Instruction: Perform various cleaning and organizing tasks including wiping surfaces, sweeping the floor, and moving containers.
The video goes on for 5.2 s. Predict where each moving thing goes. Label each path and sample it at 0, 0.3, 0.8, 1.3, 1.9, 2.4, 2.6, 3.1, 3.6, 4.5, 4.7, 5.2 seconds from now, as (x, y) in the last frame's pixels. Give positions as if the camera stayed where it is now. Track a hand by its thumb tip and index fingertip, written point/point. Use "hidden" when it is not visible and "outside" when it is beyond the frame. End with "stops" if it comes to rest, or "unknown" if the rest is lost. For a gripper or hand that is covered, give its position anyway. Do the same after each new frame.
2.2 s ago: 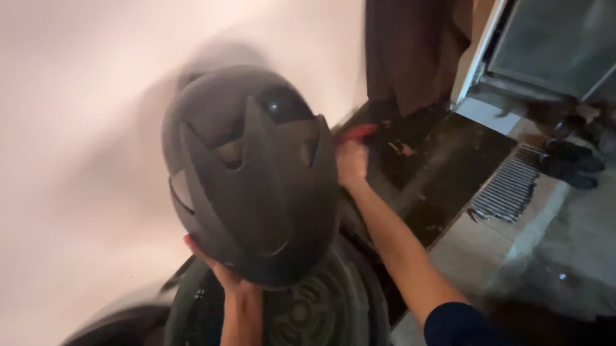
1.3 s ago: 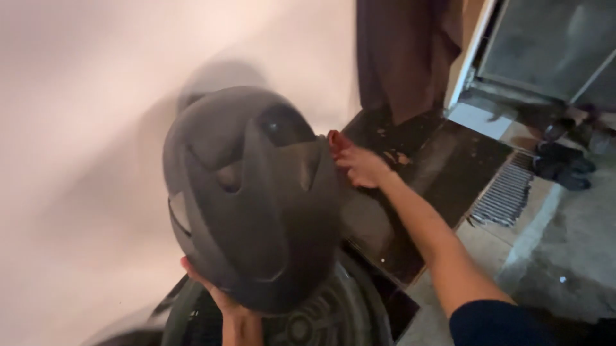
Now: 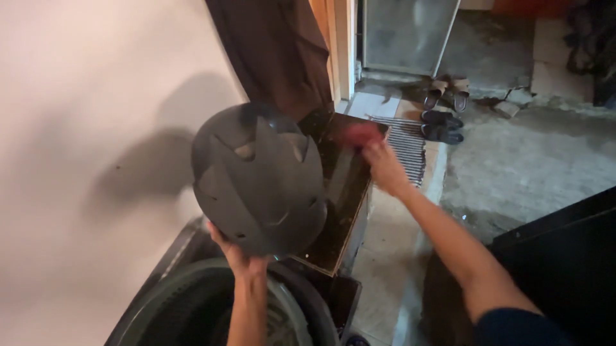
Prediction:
matte black motorcycle helmet: (258, 179) (268, 180) (280, 183) (294, 215) (294, 215) (294, 215) (294, 215) hidden hidden hidden hidden hidden
red cleaning cloth: (359, 136) (359, 138) (340, 172) (328, 269) (430, 315) outside outside outside outside outside outside outside
left hand: (208, 227)/(233, 199) (225, 218)/(250, 196) (239, 217)/(258, 196) (274, 231)/(282, 224) (393, 303)/(436, 289) outside/(515, 341) outside outside outside outside outside outside
right hand: (371, 169)/(363, 155) (356, 169)/(349, 153) (339, 202)/(338, 187) (338, 253)/(333, 246) (462, 313)/(462, 290) outside outside outside outside outside unknown

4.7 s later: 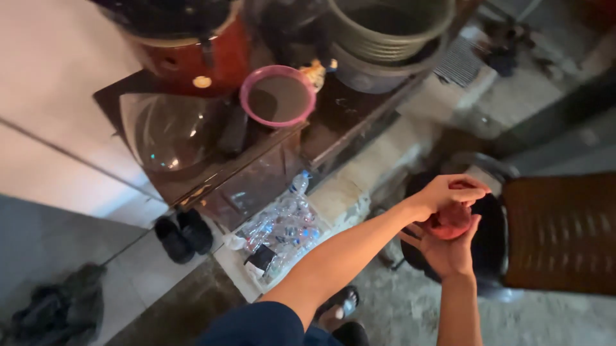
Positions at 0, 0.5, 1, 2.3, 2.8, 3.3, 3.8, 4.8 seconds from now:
red cleaning cloth: (449, 220) (460, 257) (501, 300) (518, 302) (508, 283) (515, 278) (508, 261) (440, 228)
left hand: (481, 194)/(485, 192) (482, 239)/(487, 227) (535, 263)/(525, 292) (557, 289)/(538, 293) (542, 255)/(526, 265) (551, 265)/(530, 278) (538, 255)/(521, 257) (450, 201)/(446, 210)
right hand: (475, 211)/(434, 195) (460, 262)/(469, 245) (535, 309)/(487, 276) (494, 288)/(496, 292) (476, 292)/(514, 279) (477, 270)/(479, 271) (458, 260)/(461, 267) (448, 228)/(458, 214)

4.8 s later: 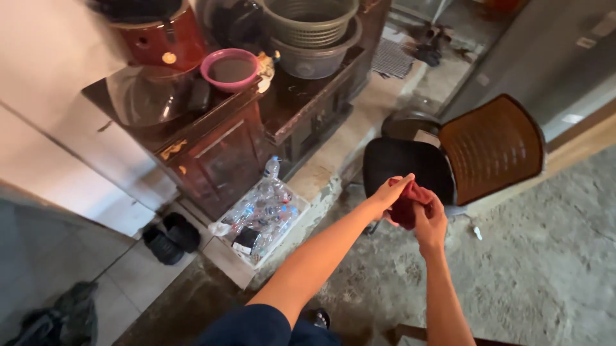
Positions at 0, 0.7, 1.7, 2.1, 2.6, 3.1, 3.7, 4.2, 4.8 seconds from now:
red cleaning cloth: (410, 202) (280, 114) (199, 84) (190, 82) (187, 86) (191, 82) (176, 61) stops
left hand: (411, 175)/(411, 186) (261, 97)/(263, 96) (180, 69)/(181, 79) (174, 70)/(180, 84) (175, 80)/(178, 90) (168, 68)/(173, 82) (156, 43)/(154, 50) (163, 38)/(162, 44) (167, 42)/(163, 46)
right hand: (417, 200)/(422, 187) (277, 118)/(281, 103) (192, 66)/(191, 59) (184, 74)/(191, 73) (180, 76)/(187, 76) (177, 56)/(178, 58) (182, 50)/(180, 55) (180, 54)/(173, 59) (171, 51)/(165, 54)

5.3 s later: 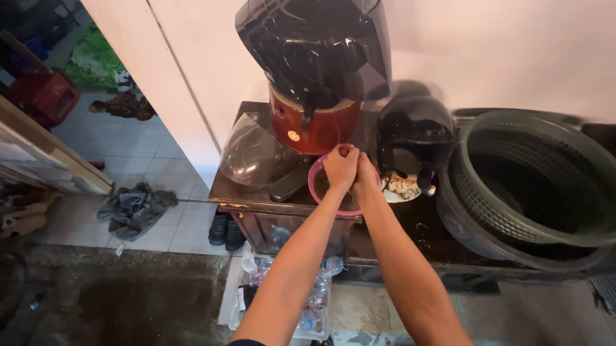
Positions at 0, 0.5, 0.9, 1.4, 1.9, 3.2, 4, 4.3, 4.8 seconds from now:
red cleaning cloth: (348, 159) (348, 156) (346, 154) (346, 156) (350, 167) outside outside outside outside
left hand: (354, 147)/(350, 146) (353, 146)/(350, 146) (351, 144)/(347, 143) (351, 147)/(349, 148) (351, 152)/(349, 151) outside outside outside outside
right hand: (357, 151)/(349, 149) (357, 150)/(348, 149) (359, 149)/(349, 151) (358, 154)/(350, 155) (363, 158)/(356, 159) outside outside outside outside

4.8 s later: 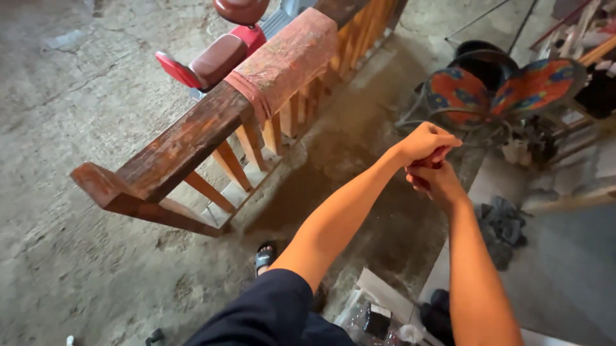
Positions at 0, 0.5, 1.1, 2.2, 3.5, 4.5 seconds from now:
red cleaning cloth: (430, 160) (427, 155) (422, 152) (415, 155) (408, 154) (408, 154)
left hand: (460, 141)/(440, 154) (447, 132)/(439, 143) (453, 130)/(438, 137) (438, 134)/(430, 141) (429, 113)/(419, 135) (427, 120)/(420, 135)
right hand: (409, 167)/(411, 165) (409, 154)/(415, 159) (405, 149)/(414, 138) (398, 157)/(396, 155) (398, 166)/(397, 143) (388, 151)/(396, 153)

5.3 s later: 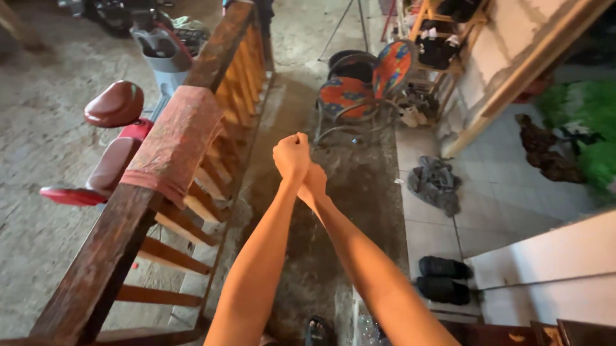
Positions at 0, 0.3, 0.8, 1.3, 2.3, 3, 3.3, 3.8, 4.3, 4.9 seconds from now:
red cleaning cloth: (301, 166) (304, 175) (412, 242) outside outside outside outside outside outside hidden
left hand: (300, 132)/(299, 148) (281, 138)/(289, 146) (336, 176)/(341, 194) (455, 265)/(445, 274) outside outside outside outside (555, 341)/outside (481, 181)/(493, 186)
right hand: (283, 172)/(291, 161) (283, 187)/(294, 171) (353, 220)/(372, 211) (484, 327)/(511, 335) outside outside outside outside outside (563, 240)/(521, 214)

